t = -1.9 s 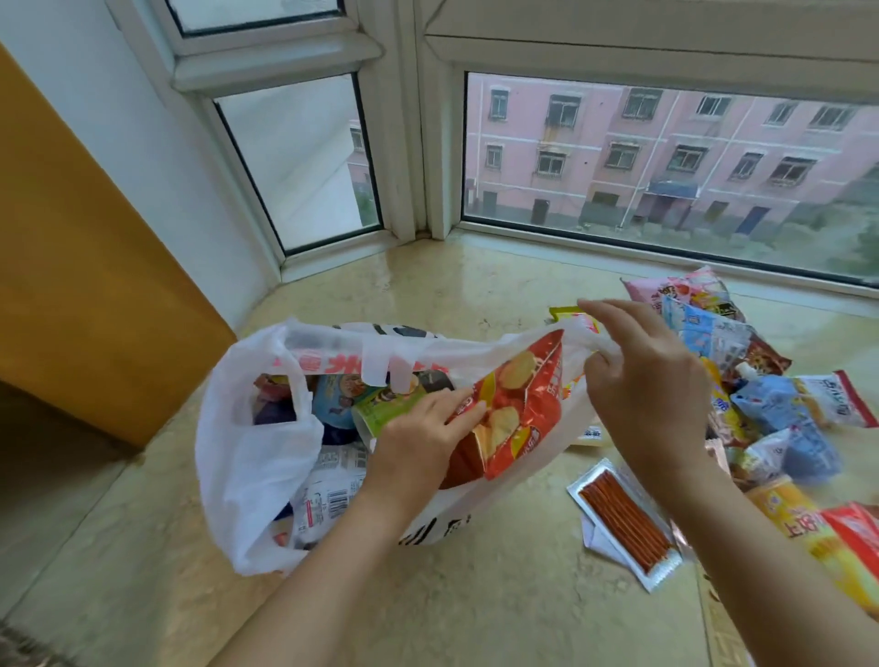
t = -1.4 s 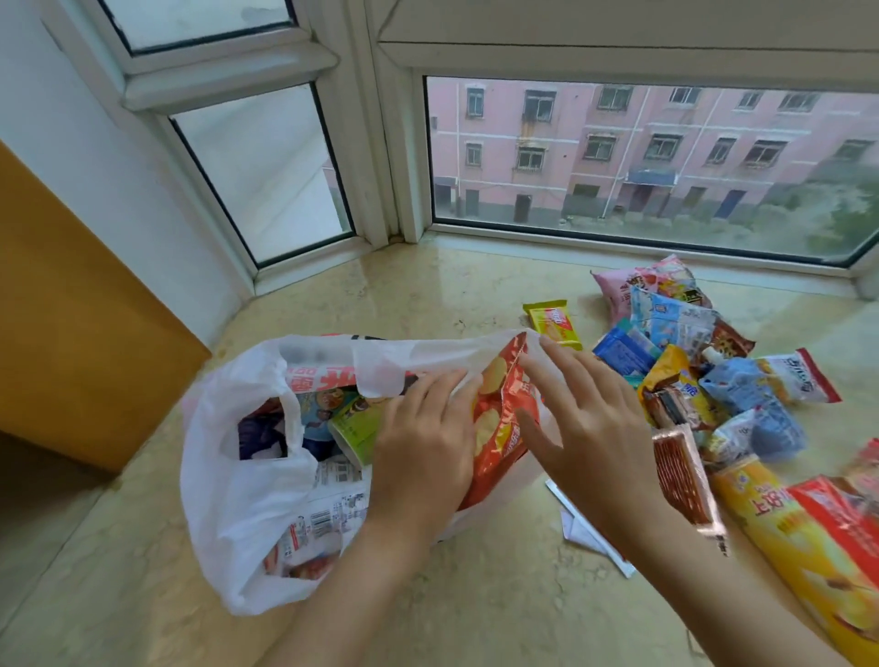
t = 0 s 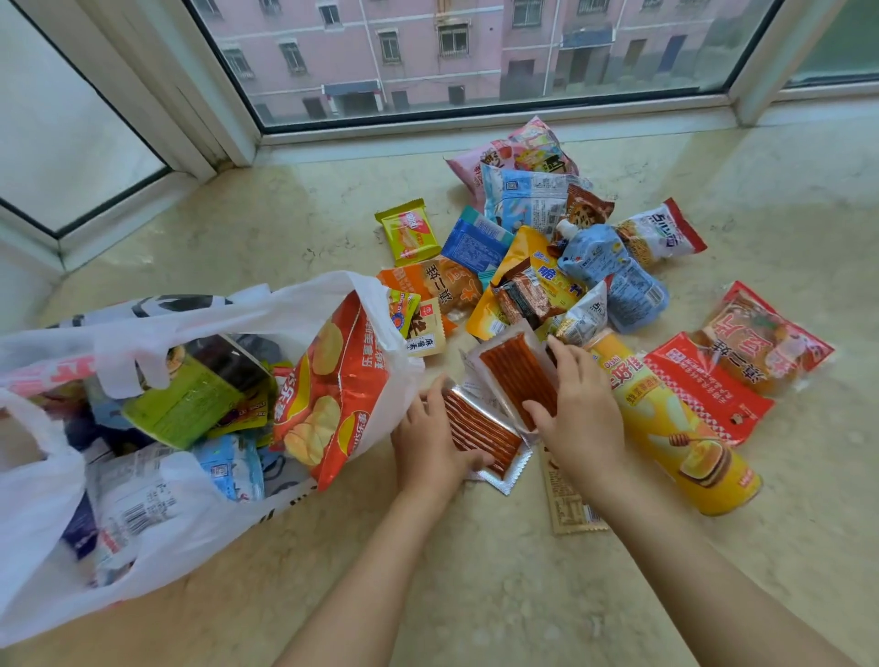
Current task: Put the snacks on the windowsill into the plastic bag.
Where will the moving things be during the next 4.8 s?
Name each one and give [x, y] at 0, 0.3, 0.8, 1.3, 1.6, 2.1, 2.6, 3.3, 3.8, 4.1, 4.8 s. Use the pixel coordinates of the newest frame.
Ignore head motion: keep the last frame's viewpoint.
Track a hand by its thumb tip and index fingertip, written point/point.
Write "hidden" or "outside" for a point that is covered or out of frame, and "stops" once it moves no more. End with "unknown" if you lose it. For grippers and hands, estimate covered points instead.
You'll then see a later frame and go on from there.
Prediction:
clear packet of spicy sticks: [483, 435] [480, 470] [475, 450] [473, 450] [473, 443] [643, 449] [644, 438] [560, 438] [271, 432] [271, 400] [286, 436]
clear packet of spicy sticks: [519, 375] [497, 430] [479, 442] [476, 446] [471, 445] [651, 449] [655, 436] [567, 439] [251, 435] [262, 397] [274, 415]
flat tan spicy-strip packet: [573, 498] [573, 498] [573, 498] [573, 498] [573, 498] [578, 443] [571, 440] [473, 458] [166, 460] [175, 434] [165, 467]
left hand: [495, 450]/[442, 373] [447, 420]/[439, 399] [459, 423]/[449, 387] [440, 461]/[432, 418] [431, 476]/[417, 422] [625, 500]/[564, 431] [579, 472]/[549, 430] [426, 485]/[470, 459] [60, 509]/[141, 471] [171, 474]/[188, 452] [205, 448]/[208, 425]
right hand: [529, 402]/[552, 339] [522, 425]/[510, 388] [453, 499]/[471, 432] [474, 462]/[473, 428] [498, 468]/[486, 436] [654, 471]/[636, 427] [650, 457]/[640, 420] [587, 454]/[552, 416] [297, 444]/[209, 420] [251, 424]/[202, 398] [273, 447]/[256, 377]

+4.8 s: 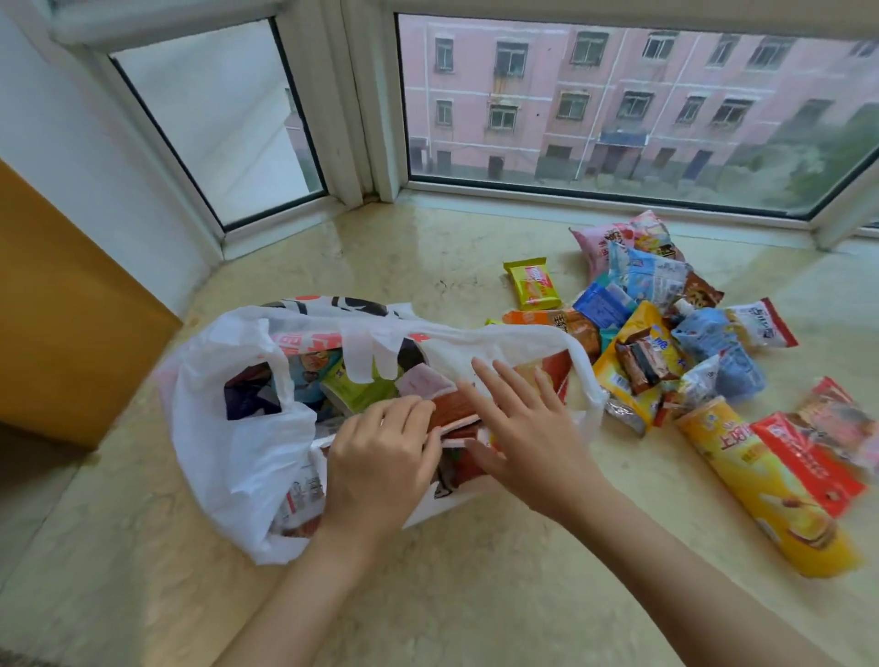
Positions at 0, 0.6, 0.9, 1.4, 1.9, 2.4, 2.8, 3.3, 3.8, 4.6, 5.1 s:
flat tan spicy-strip packet: [336, 443] [364, 468] stops
blue spouted drink pouch: [718, 352] [718, 352] [718, 352] [718, 352] [718, 352] [721, 356] [731, 358] [760, 320] [655, 356] [344, 419] [339, 446]
red checkered snack packet: [821, 443] [821, 443] [821, 443] [821, 443] [821, 443] [808, 459] [821, 467] [829, 403] [765, 388] [469, 412] [413, 423]
left hand: [431, 427]/[425, 410] [672, 431]/[674, 389] [708, 445]/[695, 386] [739, 431]/[726, 364] [751, 389]/[763, 327] [711, 363]/[748, 340] [691, 380]/[735, 360] [737, 317]/[771, 313] [639, 350]/[694, 344] [371, 458]/[393, 438] [322, 461]/[311, 413]
right hand: [468, 439]/[463, 379] [713, 444]/[710, 383] [774, 453]/[772, 393] [805, 426]/[807, 377] [788, 460]/[792, 399] [798, 460]/[768, 405] [811, 442]/[791, 426] [828, 392]/[836, 383] [763, 382]/[765, 371] [453, 427]/[440, 427] [425, 440]/[425, 437]

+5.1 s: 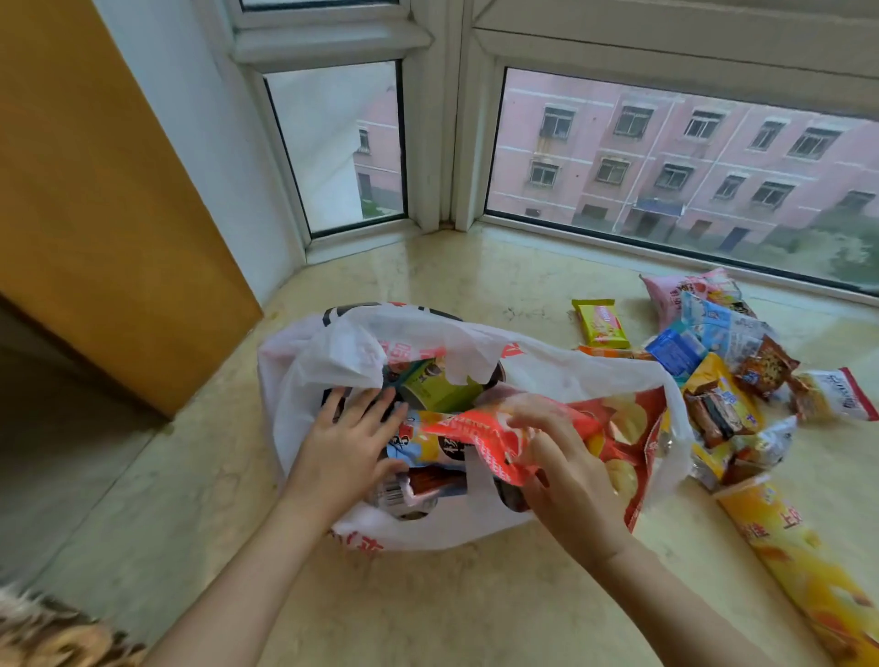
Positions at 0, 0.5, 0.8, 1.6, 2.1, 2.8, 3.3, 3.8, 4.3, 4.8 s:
yellow pouch with small brown packet: [717, 408] [717, 408] [717, 408] [717, 408] [719, 415] [779, 419] [763, 379] [510, 398] [430, 412] [450, 387]
small white and red snack bag: [762, 448] [762, 448] [762, 448] [762, 448] [752, 452] [805, 477] [790, 459] [586, 460] [556, 419] [535, 390]
left hand: [401, 459]/[390, 412] [489, 437]/[480, 379] [587, 448]/[571, 388] [742, 442]/[724, 378] [744, 416]/[682, 374] [798, 454]/[778, 400] [785, 449]/[769, 368] [504, 472]/[483, 409] [421, 439]/[469, 405] [442, 436]/[442, 386]
right hand: [519, 449]/[521, 445] [488, 465]/[507, 407] [604, 491]/[616, 427] [803, 503]/[793, 453] [772, 489]/[749, 435] [834, 475]/[822, 471] [819, 465]/[807, 453] [618, 458]/[601, 450] [591, 434]/[581, 420] [561, 410]/[543, 384]

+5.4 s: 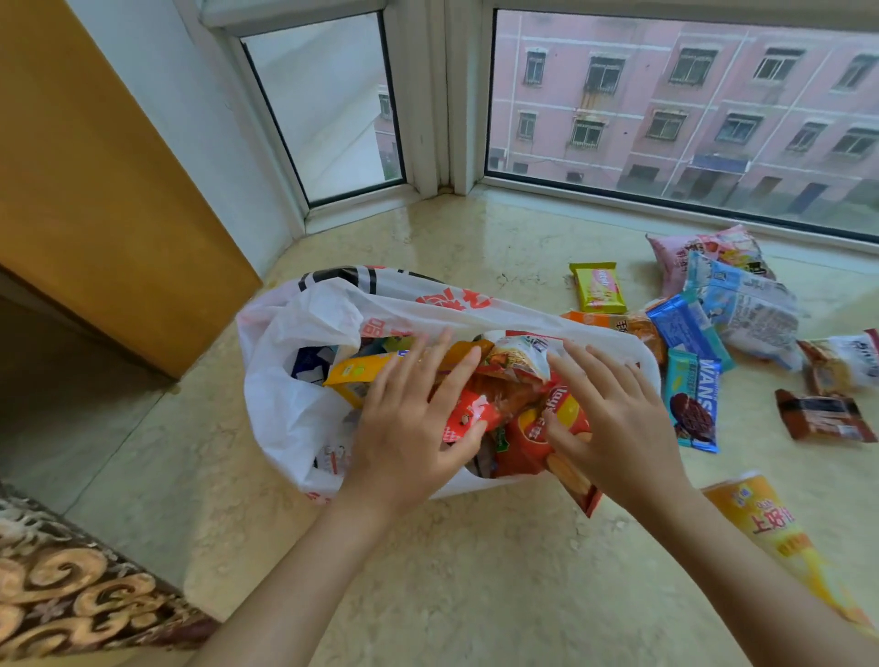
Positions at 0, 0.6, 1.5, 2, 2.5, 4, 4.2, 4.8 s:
small white and red snack bag: [841, 362] [841, 362] [841, 362] [841, 362] [841, 362] [850, 386] [837, 388] [596, 382]
brown cookie packet: [824, 417] [824, 417] [809, 419] [770, 414] [788, 402] [819, 408] [811, 423] [579, 417]
teal WANS cookie packet: [692, 399] [692, 399] [711, 376] [700, 379] [736, 373] [737, 391] [755, 398] [454, 384]
dark blue and teal packet: [688, 329] [688, 329] [688, 329] [689, 318] [768, 354] [857, 376] outside [586, 450]
left hand: [480, 415]/[468, 344] [712, 474]/[707, 404] [705, 419]/[718, 355] [673, 384]/[706, 339] [718, 373]/[732, 342] [720, 420]/[746, 370] [724, 427]/[768, 376] [470, 424]/[488, 397]
right hand: [549, 411]/[554, 354] [746, 476]/[745, 428] [795, 456]/[793, 409] [778, 437]/[778, 388] [816, 421]/[809, 379] [857, 401]/[822, 373] [844, 411]/[822, 380] [580, 415]/[555, 388]

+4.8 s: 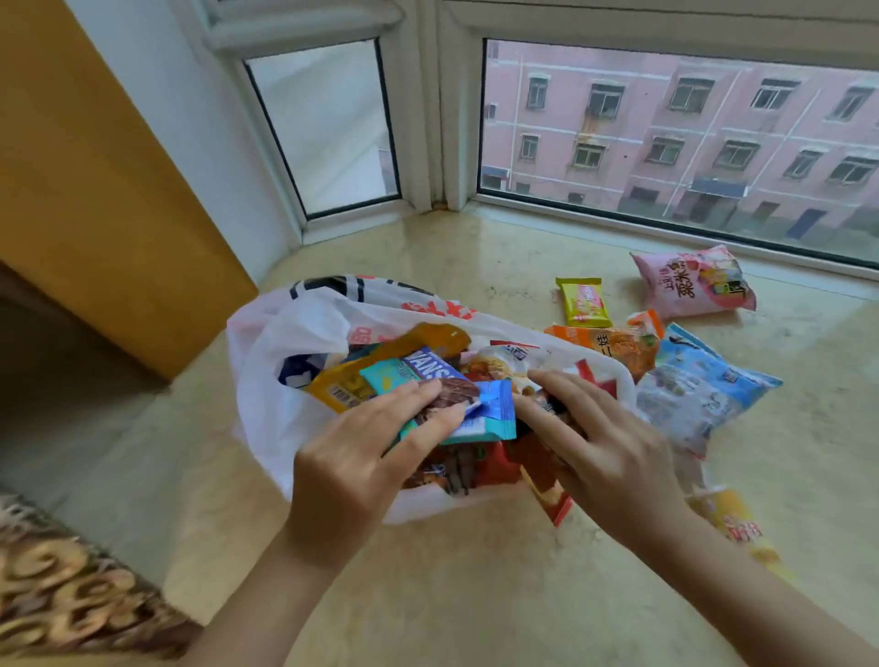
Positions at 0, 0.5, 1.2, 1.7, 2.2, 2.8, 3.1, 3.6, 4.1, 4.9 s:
white plastic shopping bag: [405, 399] [405, 399] [419, 409] [423, 401] [390, 389] [399, 396] stops
small white and red snack bag: [563, 388] [475, 362] hidden hidden hidden hidden hidden hidden hidden hidden
brown cookie packet: [543, 419] [464, 381] [510, 411] stops
teal WANS cookie packet: [423, 385] [350, 370] [393, 410] stops
dark blue and teal packet: [474, 413] [340, 380] [279, 404] [279, 404] hidden hidden hidden hidden hidden hidden
light blue and white puffy snack bag: [698, 392] [698, 392] [698, 392] [698, 392] [698, 392] [698, 392] [698, 392] [698, 392] [703, 404] [709, 429]
left hand: [435, 422]/[450, 395] [365, 396]/[397, 373] [402, 445]/[410, 429] [269, 386]/[274, 373] [347, 405]/[326, 378] [535, 420]/[527, 354] [632, 429]/[625, 360] [708, 409]/[654, 351] [732, 418]/[664, 376] [724, 438]/[669, 401]
right hand: [545, 418]/[519, 391] [476, 402]/[446, 380] [389, 412]/[371, 380] [394, 437]/[377, 358] [389, 431]/[382, 378] [548, 421]/[548, 369] [663, 435]/[661, 385] [713, 443]/[714, 407] [719, 374]/[701, 351] [627, 360]/[594, 325]

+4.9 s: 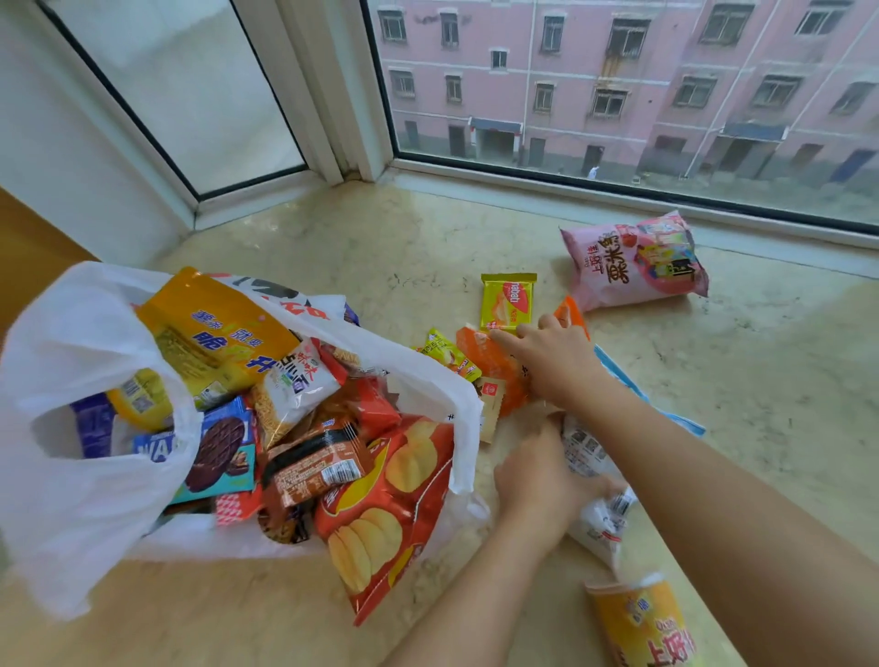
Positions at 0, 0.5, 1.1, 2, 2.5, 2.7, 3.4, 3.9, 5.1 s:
white plastic shopping bag: [213, 433] [213, 433] [213, 433] [213, 433] [213, 433] [192, 438] [114, 437] stops
light blue and white puffy snack bag: [604, 468] [622, 505] [439, 490] [205, 486] [136, 351] stops
orange snack packet: [522, 355] [567, 359] [398, 232] [223, 389] [189, 422] [215, 387] [221, 385] [168, 417] [82, 400]
left hand: [623, 478]/[570, 422] [632, 511]/[585, 430] [470, 532]/[398, 358] [223, 424]/[156, 332] outside [55, 462]/[46, 444] [226, 447]/[223, 373] [307, 505]/[298, 373] [211, 362]/[188, 306]
right hand: [533, 366]/[495, 323] [591, 380]/[564, 362] [449, 224]/[392, 177] [245, 395]/[223, 327] [138, 512]/[157, 394] [143, 496]/[171, 391] [351, 460]/[306, 378] [359, 391]/[277, 296] [172, 377]/[177, 267]

